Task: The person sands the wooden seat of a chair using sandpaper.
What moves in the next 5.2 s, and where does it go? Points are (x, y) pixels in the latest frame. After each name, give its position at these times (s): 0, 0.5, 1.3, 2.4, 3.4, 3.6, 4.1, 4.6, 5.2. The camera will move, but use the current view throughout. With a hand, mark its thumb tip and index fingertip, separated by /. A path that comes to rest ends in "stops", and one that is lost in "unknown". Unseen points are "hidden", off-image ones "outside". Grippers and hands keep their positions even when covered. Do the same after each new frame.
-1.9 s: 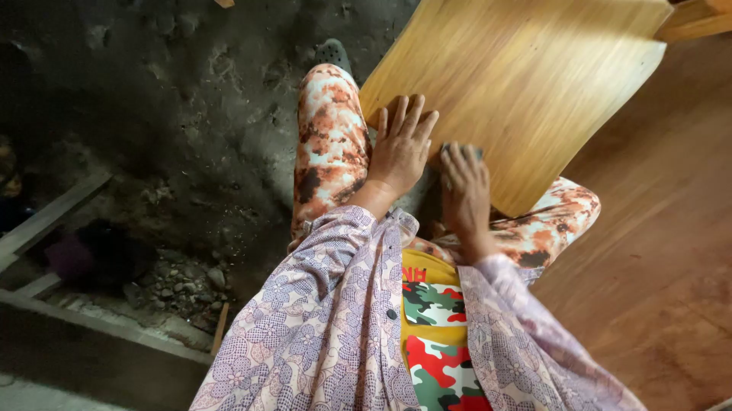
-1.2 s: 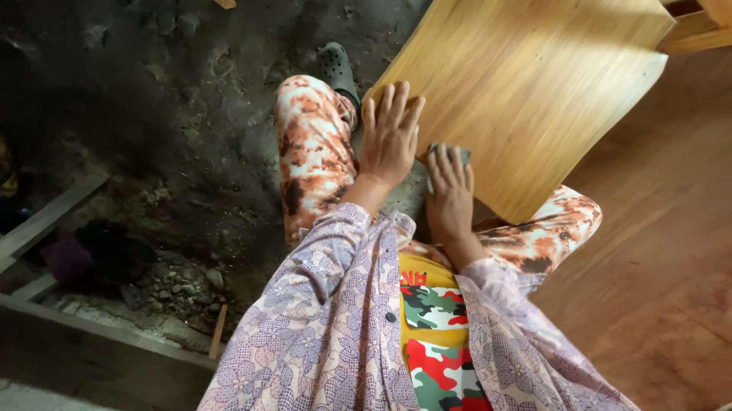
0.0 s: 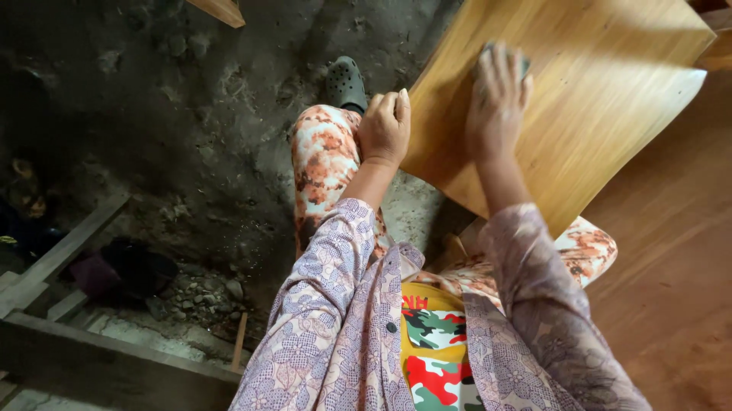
grey folded sandpaper: (502, 62) (462, 127) (502, 32) (476, 77) (519, 150) (573, 76) (579, 74) (580, 118) (618, 91)
left hand: (405, 93)/(401, 102) (403, 90)/(399, 106) (390, 90)/(392, 106) (387, 91)/(390, 111) (417, 75)/(412, 83) (417, 71)/(411, 85) (418, 71)/(412, 87) stops
right hand: (479, 84)/(482, 52) (439, 147)/(443, 115) (489, 60)/(492, 12) (451, 97)/(458, 64) (497, 165)/(506, 139) (549, 92)/(563, 62) (558, 88)/(574, 54) (557, 135)/(574, 107) (590, 98)/(618, 73)

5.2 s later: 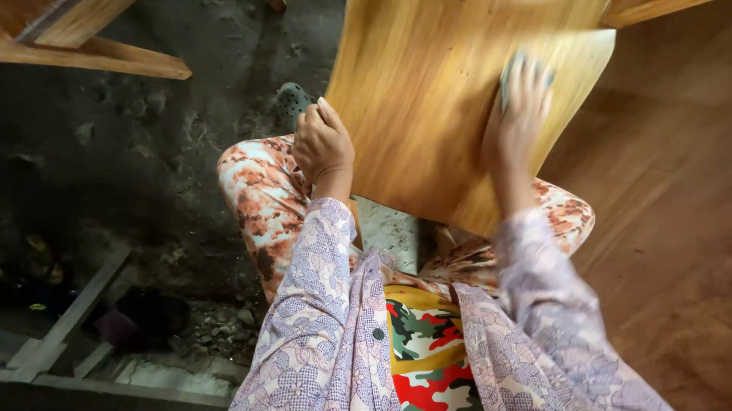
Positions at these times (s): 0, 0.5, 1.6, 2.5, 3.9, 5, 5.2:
grey folded sandpaper: (524, 76) (539, 112) (576, 80) (530, 104) (460, 142) (453, 110) (432, 175)
right hand: (503, 87)/(515, 60) (518, 129)/(532, 104) (553, 94)/(569, 69) (509, 118)/(518, 94) (449, 158)/(455, 135) (440, 132)/(443, 101) (416, 192)/(415, 171)

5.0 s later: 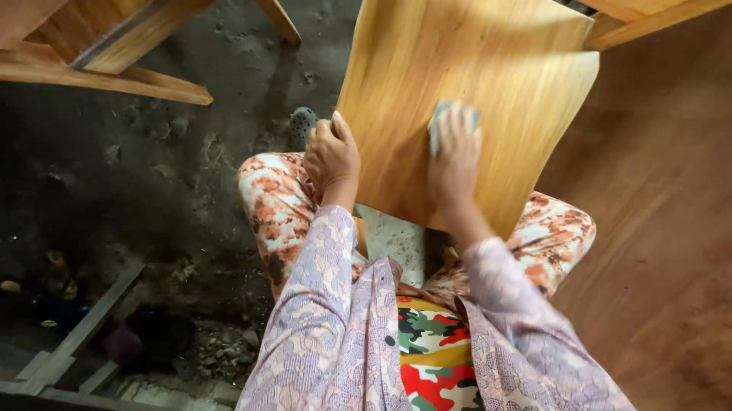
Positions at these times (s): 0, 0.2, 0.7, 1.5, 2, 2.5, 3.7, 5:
grey folded sandpaper: (452, 122) (433, 183) (437, 211) (434, 184) (433, 190) (456, 121) (423, 190) (428, 87)
left hand: (336, 116)/(334, 132) (338, 122)/(334, 130) (399, 192)/(414, 180) (439, 189)/(442, 168) (429, 206)/(447, 184) (461, 138)/(471, 114) (430, 206)/(436, 186) (439, 105)/(441, 81)
right hand: (441, 144)/(442, 114) (419, 199)/(417, 180) (450, 200)/(451, 193) (493, 182)/(503, 172) (559, 131)/(569, 130) (570, 126)/(556, 136) (573, 116)/(547, 131) (557, 130)/(538, 145)

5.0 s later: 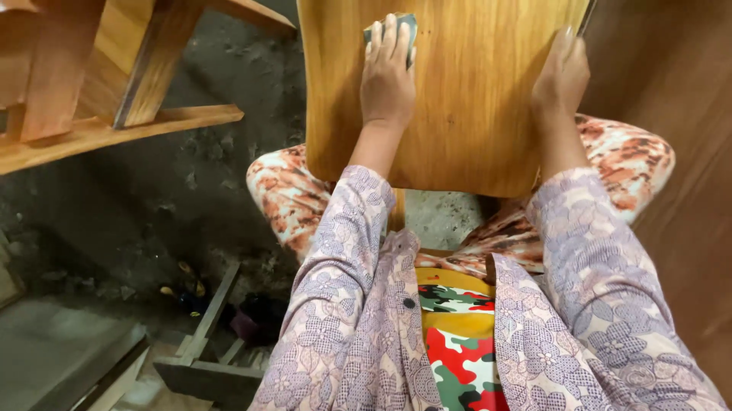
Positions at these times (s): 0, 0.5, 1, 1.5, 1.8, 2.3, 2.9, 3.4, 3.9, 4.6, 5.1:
grey folded sandpaper: (392, 35) (431, 159) (470, 48) (471, 130) (488, 50) (466, 150) (456, 152) (469, 77) (433, 170) (440, 170) (462, 55)
left hand: (411, 52)/(404, 24) (434, 179)/(447, 152) (483, 71)/(488, 41) (476, 147)/(489, 122) (499, 73)/(503, 44) (466, 164)/(484, 142) (463, 171)/(473, 147) (479, 98)/(481, 68) (442, 185)/(447, 162) (446, 191)/(452, 166) (475, 76)/(471, 44)
right hand: (570, 30)/(555, 56) (536, 128)/(511, 124) (536, 138)/(516, 135) (533, 137)/(514, 133) (534, 141)/(515, 135) (529, 138)/(513, 133) (525, 135)/(513, 129) (535, 141)/(517, 133) (529, 136)/(514, 129) (532, 137)/(516, 130) (534, 143)/(519, 133)

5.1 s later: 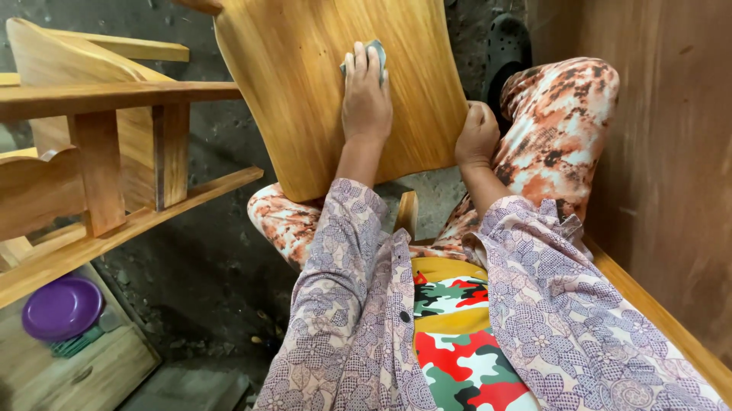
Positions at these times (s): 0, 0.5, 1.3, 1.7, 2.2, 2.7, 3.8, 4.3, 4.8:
grey folded sandpaper: (365, 60) (380, 167) (368, 172) (343, 81) (365, 168) (345, 65) (369, 69) (387, 137) (388, 102)
left hand: (384, 73)/(371, 48) (394, 184)/(389, 158) (385, 186)/(378, 163) (359, 96)/(350, 69) (381, 182)/(373, 157) (368, 74)/(350, 50) (389, 85)/(377, 52) (405, 149)/(400, 124) (402, 117)/(396, 87)

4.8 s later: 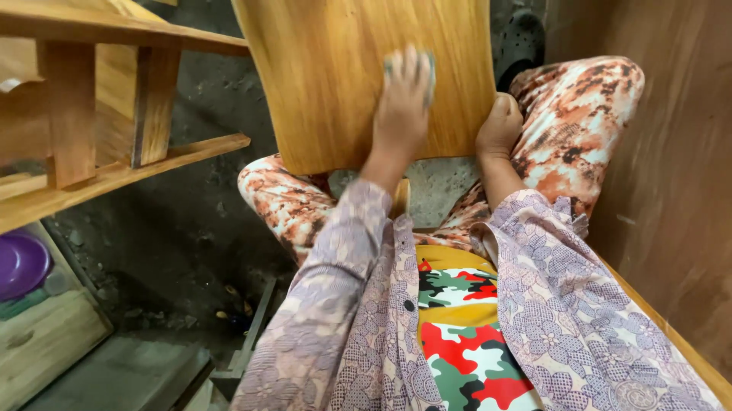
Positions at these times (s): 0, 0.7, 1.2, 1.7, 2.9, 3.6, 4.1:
grey folded sandpaper: (412, 73) (386, 164) (407, 167) (477, 117) (452, 54) outside (439, 22)
left hand: (422, 91)/(423, 57) (377, 146)/(383, 149) (387, 151)/(398, 142) (325, 105)/(304, 88) (317, 93)/(288, 72) stops
right hand: (503, 93)/(491, 92) (430, 126)/(423, 107) (401, 157)/(410, 154) (476, 122)/(477, 89) (437, 76)/(445, 39) outside (426, 42)/(424, 2)

